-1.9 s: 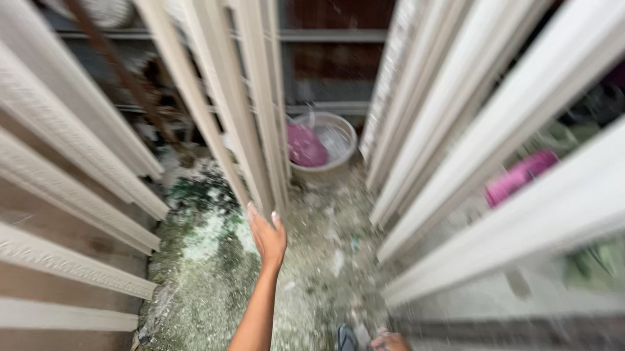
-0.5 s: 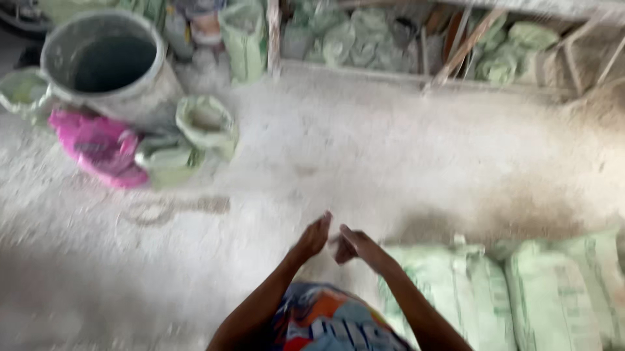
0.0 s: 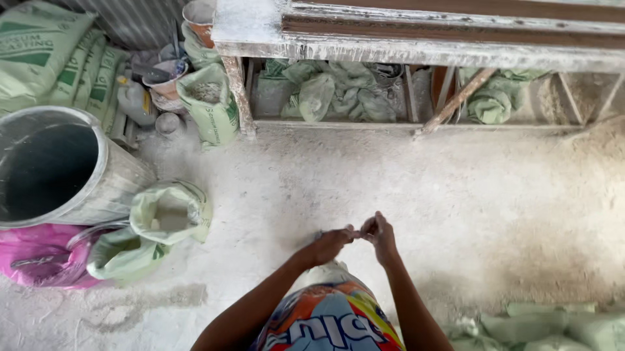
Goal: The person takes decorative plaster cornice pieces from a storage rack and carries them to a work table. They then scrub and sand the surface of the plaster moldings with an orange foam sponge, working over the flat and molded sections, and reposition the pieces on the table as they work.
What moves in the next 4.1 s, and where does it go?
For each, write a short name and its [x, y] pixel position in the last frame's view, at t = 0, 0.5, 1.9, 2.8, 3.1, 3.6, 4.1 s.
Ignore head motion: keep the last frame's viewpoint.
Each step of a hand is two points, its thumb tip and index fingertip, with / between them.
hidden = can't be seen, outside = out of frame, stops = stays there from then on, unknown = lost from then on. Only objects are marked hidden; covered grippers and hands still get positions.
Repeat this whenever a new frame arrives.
left hand: [357, 233]/[364, 235] [329, 116]/[329, 110] outside outside outside outside outside
right hand: [381, 209]/[362, 220] [387, 102]/[381, 122] outside outside outside outside outside

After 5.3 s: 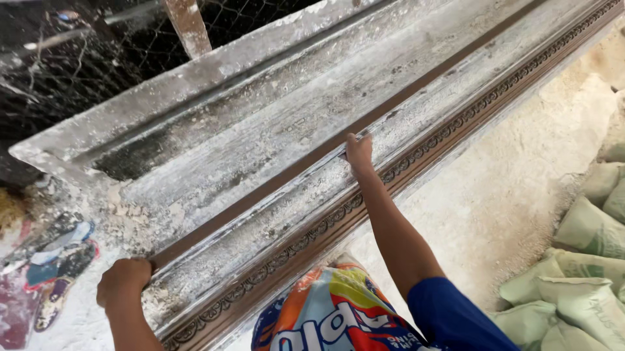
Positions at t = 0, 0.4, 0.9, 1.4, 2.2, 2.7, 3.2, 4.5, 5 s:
long plain brown cornice mold: [352, 132] [346, 113] [348, 120] [328, 107] [297, 85] [277, 74] stops
long brown cornice mold with ornate pattern: [391, 177] [391, 177] [391, 177] [391, 177] [391, 177] [391, 177] [340, 212] [359, 165] [353, 191]
left hand: [136, 257]/[131, 271] [274, 172]/[260, 145] [278, 177]/[277, 165] [255, 149]/[254, 142] [252, 89]/[244, 74] [257, 147]/[236, 131] [169, 333]/outside [317, 201]/[311, 182] [305, 233]/[308, 215]
right hand: [347, 127]/[357, 127] [320, 104]/[318, 119] [433, 71]/[419, 85] [444, 17]/[449, 9] outside [382, 117]/[383, 103] [377, 185]/[385, 168] [352, 156]/[349, 163] [493, 87]/[475, 94]

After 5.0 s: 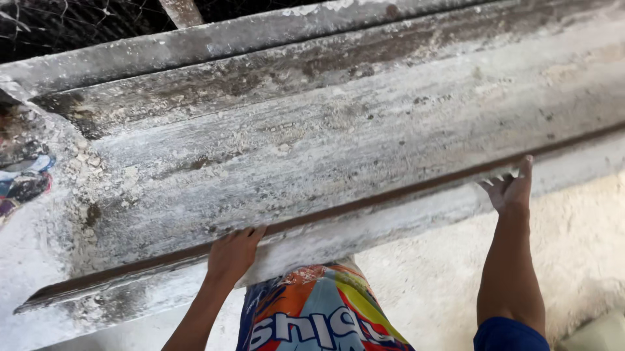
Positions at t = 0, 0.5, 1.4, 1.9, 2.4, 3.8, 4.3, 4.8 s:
long brown cornice mold with ornate pattern: [342, 210] [340, 115] [338, 87] [297, 76] stops
flat orange scraper pad: hidden hidden hidden hidden hidden outside outside [112, 284]
left hand: [251, 241]/[263, 224] [224, 130]/[234, 120] [240, 84]/[227, 60] [278, 179]/[265, 157] outside outside outside [93, 311]/[100, 285]
right hand: [532, 153]/[512, 153] [516, 65]/[528, 65] [386, 96]/[401, 83] [276, 142]/[241, 158] [192, 193]/[200, 183] [71, 231]/[64, 216] [75, 254]/[80, 225] [126, 279]/[130, 267]

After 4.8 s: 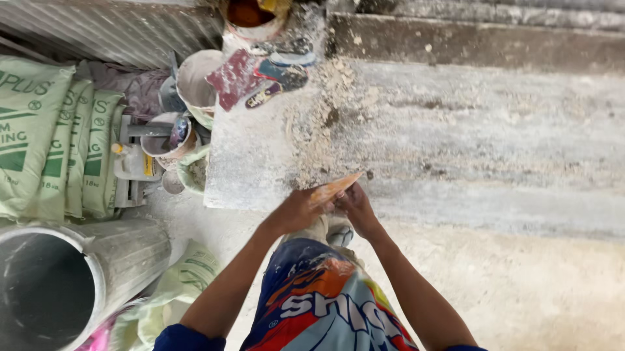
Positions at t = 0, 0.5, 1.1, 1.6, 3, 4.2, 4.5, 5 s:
flat orange scraper pad: [334, 189] [267, 186] [321, 203] [334, 197] [287, 176] [424, 188] stops
putty knife with purple and black handle: [273, 90] [273, 90] [273, 90] [273, 90] [273, 90] [265, 165] [324, 164] [307, 180]
left hand: [333, 205]/[333, 185] [263, 198]/[275, 194] [317, 216]/[318, 216] [338, 215]/[338, 214] [287, 183]/[295, 179] [246, 174]/[266, 169] [301, 171]/[319, 164] [283, 186]/[300, 183]
right hand: [338, 189]/[335, 182] [377, 216]/[381, 209] [366, 250]/[374, 245] [370, 246]/[376, 241] [400, 210]/[406, 206] [403, 202]/[412, 203] stops

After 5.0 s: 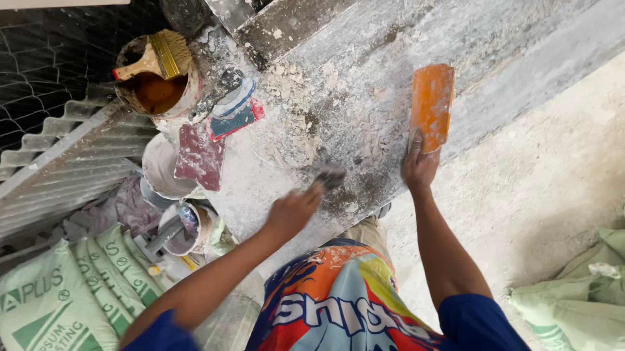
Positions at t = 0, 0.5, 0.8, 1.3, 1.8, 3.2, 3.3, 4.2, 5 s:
flat orange scraper pad: [432, 107] [431, 105] [429, 105] [430, 107] [433, 106] [393, 124] [345, 138] [280, 87] [388, 70]
putty knife with purple and black handle: [322, 185] [321, 153] [276, 169] [258, 163] [260, 124] [270, 156] [248, 170] stops
left hand: [305, 204]/[317, 190] [314, 166]/[321, 151] [264, 190]/[277, 175] [244, 182]/[261, 166] [256, 137]/[268, 124] [275, 170]/[275, 150] [279, 168]/[267, 153] [308, 88]/[290, 90] [388, 71]/[377, 66]
right hand: [418, 136]/[422, 127] [417, 134]/[420, 123] [414, 133]/[421, 122] [416, 135]/[423, 124] [415, 133]/[424, 122] [389, 153]/[387, 137] [358, 163]/[353, 144] [454, 70]/[458, 44] [456, 75]/[456, 47]

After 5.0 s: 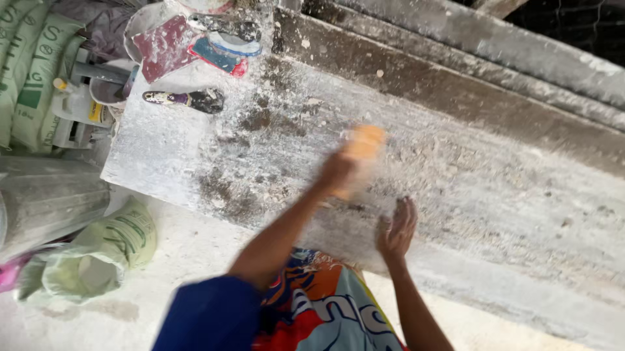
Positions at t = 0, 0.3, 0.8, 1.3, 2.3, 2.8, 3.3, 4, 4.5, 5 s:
flat orange scraper pad: [357, 159] [289, 153] [365, 201] [328, 246] [329, 262] [362, 278] [414, 294] [402, 235] [421, 252] [353, 189]
left hand: [355, 159]/[355, 148] [279, 155]/[281, 146] [357, 209]/[357, 205] [329, 237]/[331, 239] [320, 269]/[335, 276] [359, 282]/[370, 286] [398, 294]/[422, 298] [400, 235]/[398, 234] [418, 262]/[425, 259] [338, 185]/[358, 198]
right hand: [384, 211]/[403, 195] [402, 232]/[424, 217] [385, 222]/[406, 210] [381, 332]/[388, 326] [388, 330]/[381, 308] [402, 350]/[391, 327] [411, 316]/[400, 315] [468, 280]/[480, 270] [497, 291]/[500, 275] [513, 279]/[526, 273]

